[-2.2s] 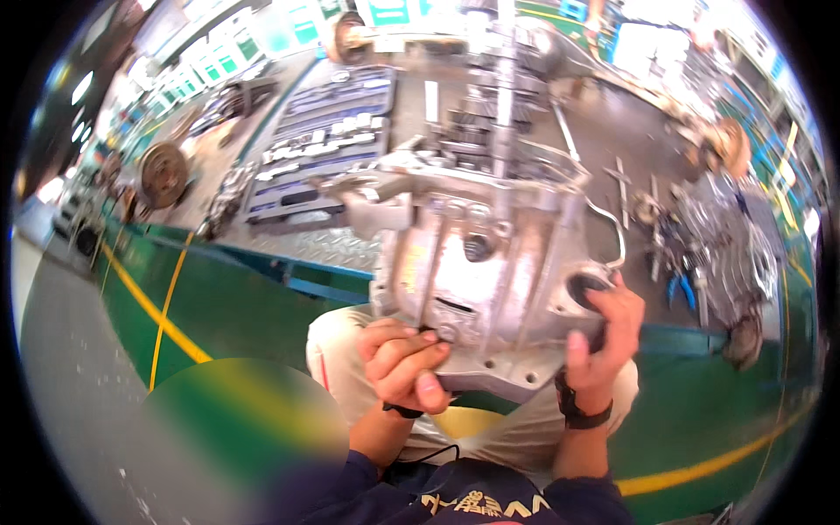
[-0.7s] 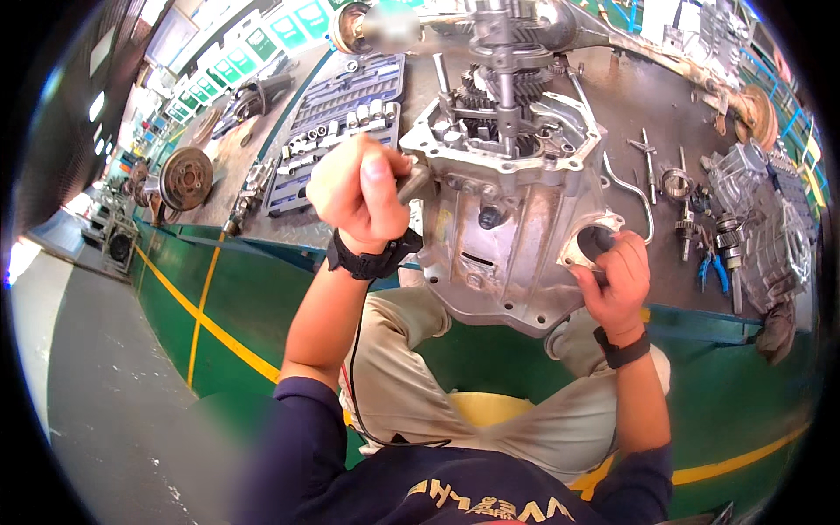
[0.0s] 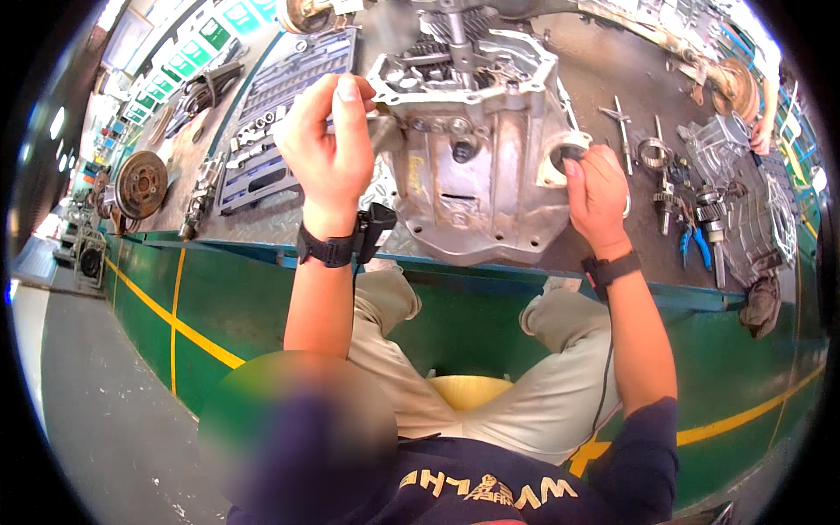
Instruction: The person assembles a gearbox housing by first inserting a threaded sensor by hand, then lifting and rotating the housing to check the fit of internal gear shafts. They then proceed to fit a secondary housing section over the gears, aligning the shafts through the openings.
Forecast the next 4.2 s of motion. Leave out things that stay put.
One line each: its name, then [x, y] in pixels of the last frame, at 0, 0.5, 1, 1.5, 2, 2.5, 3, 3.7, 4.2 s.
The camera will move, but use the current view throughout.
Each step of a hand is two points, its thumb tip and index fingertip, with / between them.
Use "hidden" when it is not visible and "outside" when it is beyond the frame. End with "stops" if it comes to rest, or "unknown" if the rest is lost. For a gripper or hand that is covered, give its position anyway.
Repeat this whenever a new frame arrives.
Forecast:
aluminium gearbox housing with gear shafts: [472, 142] [466, 143] [463, 179] [452, 202] [453, 194] [451, 193] [453, 191] [446, 174] [449, 173]
left hand: [343, 79]/[365, 93] [383, 123]/[376, 111] [360, 210]/[360, 207] [362, 249]/[360, 240] [370, 259]/[360, 241] [363, 314]/[349, 239] [337, 292]/[344, 240] [317, 259]/[355, 274] [343, 273]/[376, 282]
right hand: [563, 163]/[573, 175] [561, 164]/[573, 186] [561, 229]/[572, 244] [550, 244]/[565, 256] [556, 249]/[564, 256] [572, 236]/[579, 221] [572, 242]/[579, 227] [580, 187]/[572, 168] [577, 175]/[571, 149]

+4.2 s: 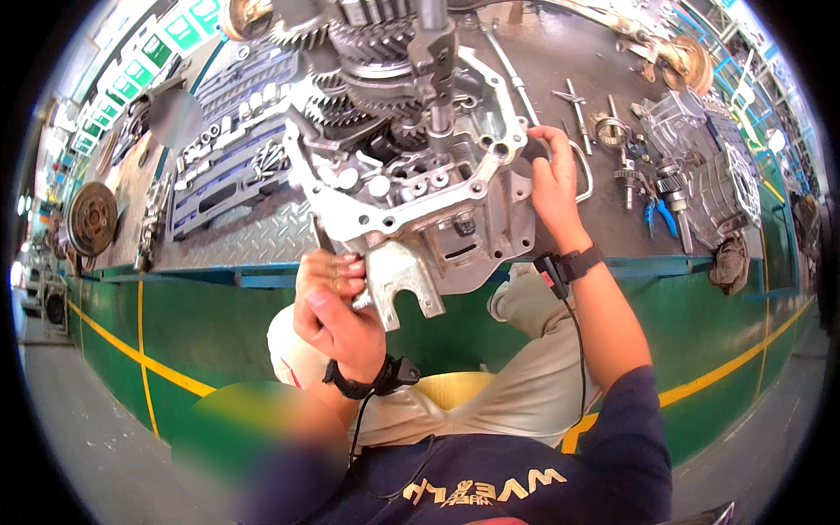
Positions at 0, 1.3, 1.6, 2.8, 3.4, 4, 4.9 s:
aluminium gearbox housing with gear shafts: [413, 171] [393, 174] [398, 178] [414, 177] [419, 168] [422, 166] [437, 167]
left hand: [318, 290]/[352, 294] [270, 312]/[301, 307] [301, 322]/[332, 315] [332, 319]/[340, 332] [366, 298]/[368, 301] [369, 293]/[370, 295] [389, 291]/[388, 292]
right hand: [540, 160]/[532, 135] [654, 176]/[642, 165] [626, 167]/[616, 163] [564, 199]/[572, 196] [535, 192]/[541, 194] [524, 194]/[533, 197] [536, 205]/[544, 208]

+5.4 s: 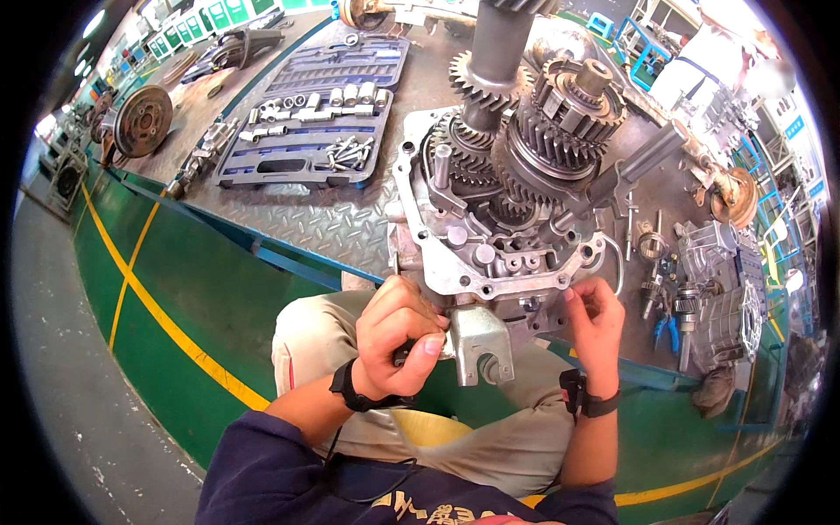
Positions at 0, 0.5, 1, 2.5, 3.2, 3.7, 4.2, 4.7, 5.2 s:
left hand: [440, 337]/[433, 334] [347, 88]/[395, 80] [479, 97]/[491, 49] [512, 119]/[513, 43] [513, 114]/[501, 56] [514, 119]/[496, 53] [448, 182]/[438, 103] [443, 194]/[446, 170] [450, 207]/[452, 167]
right hand: [570, 292]/[575, 296] [658, 206]/[674, 176] [620, 150]/[637, 119] [643, 130]/[638, 88] [644, 134]/[633, 101] [619, 149]/[622, 109] [604, 186]/[638, 149] [601, 187]/[639, 147] [573, 195]/[605, 159]

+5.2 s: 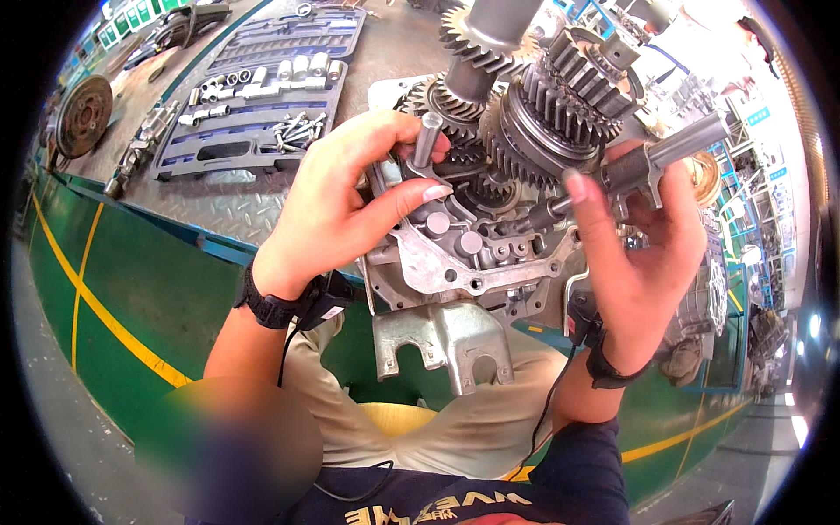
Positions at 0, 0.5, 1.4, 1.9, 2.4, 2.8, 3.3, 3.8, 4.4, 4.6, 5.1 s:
left hand: [429, 191]/[433, 144] [427, 189]/[428, 148] [431, 192]/[423, 158] [425, 196]/[413, 158] [427, 194]/[419, 160] [431, 193]/[423, 160] [437, 189]/[437, 145] [453, 182]/[455, 118] [460, 183]/[459, 127] [457, 184]/[456, 135] [458, 193]/[455, 140]
right hand: [576, 181]/[614, 144] [566, 180]/[602, 138] [559, 186]/[601, 131] [560, 191]/[601, 177] [557, 190]/[600, 181] [557, 191]/[604, 186] [529, 194]/[578, 146] [511, 179]/[556, 130] [550, 172]/[577, 117] [535, 167]/[567, 113] [524, 169]/[560, 127]

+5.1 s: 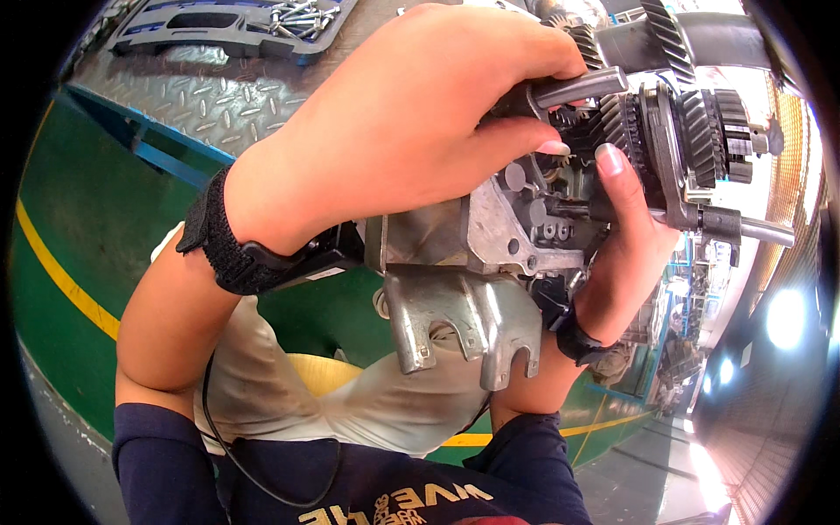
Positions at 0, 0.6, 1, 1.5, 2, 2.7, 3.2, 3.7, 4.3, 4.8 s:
aluminium gearbox housing with gear shafts: [532, 181] [532, 181] [532, 181] [532, 181] [532, 181] [493, 152] [465, 144] [532, 183] [480, 165] [489, 161]
left hand: [555, 145]/[581, 90] [496, 130]/[527, 81] [483, 132]/[505, 83] [496, 157]/[507, 103] [488, 158]/[507, 104] [304, 37]/[306, 2] [219, 82]/[220, 38] [484, 92]/[485, 82] [476, 41]/[469, 40] [449, 1]/[441, 5]
right hand: [598, 148]/[627, 124] [577, 161]/[613, 125] [576, 183]/[619, 134] [582, 215]/[639, 146] [603, 192]/[605, 164] [577, 192]/[594, 145] [583, 198]/[606, 151] [591, 189]/[599, 154] [525, 272]/[504, 244] [517, 261]/[498, 225]

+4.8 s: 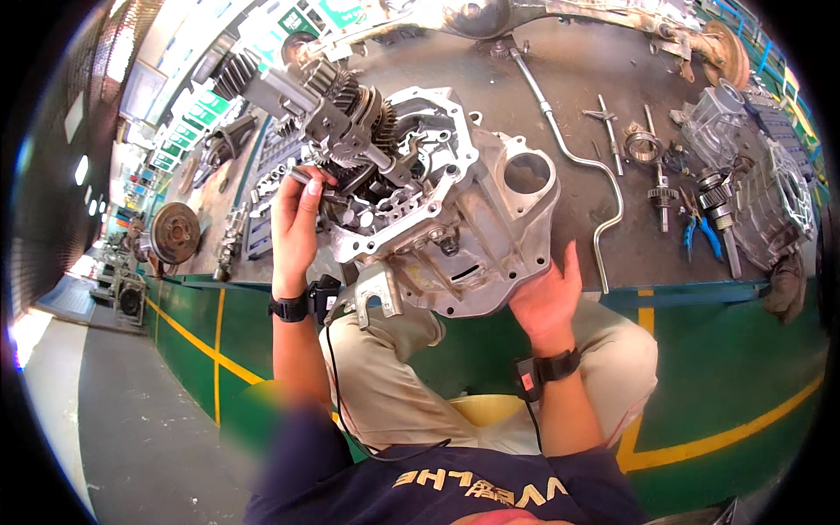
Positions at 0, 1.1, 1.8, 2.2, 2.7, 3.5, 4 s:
aluminium gearbox housing with gear shafts: [433, 203] [439, 198] [446, 187] stops
left hand: [315, 180]/[322, 177] [301, 47]/[321, 30] [348, 35]/[358, 27] [356, 32]/[356, 27] [307, 43]/[345, 15] [336, 62]/[324, 30] [358, 61]/[340, 21]
right hand: [572, 243]/[522, 226] [544, 252]/[508, 226] [508, 188]/[480, 173] [508, 191]/[481, 179] [505, 190]/[479, 178] stops

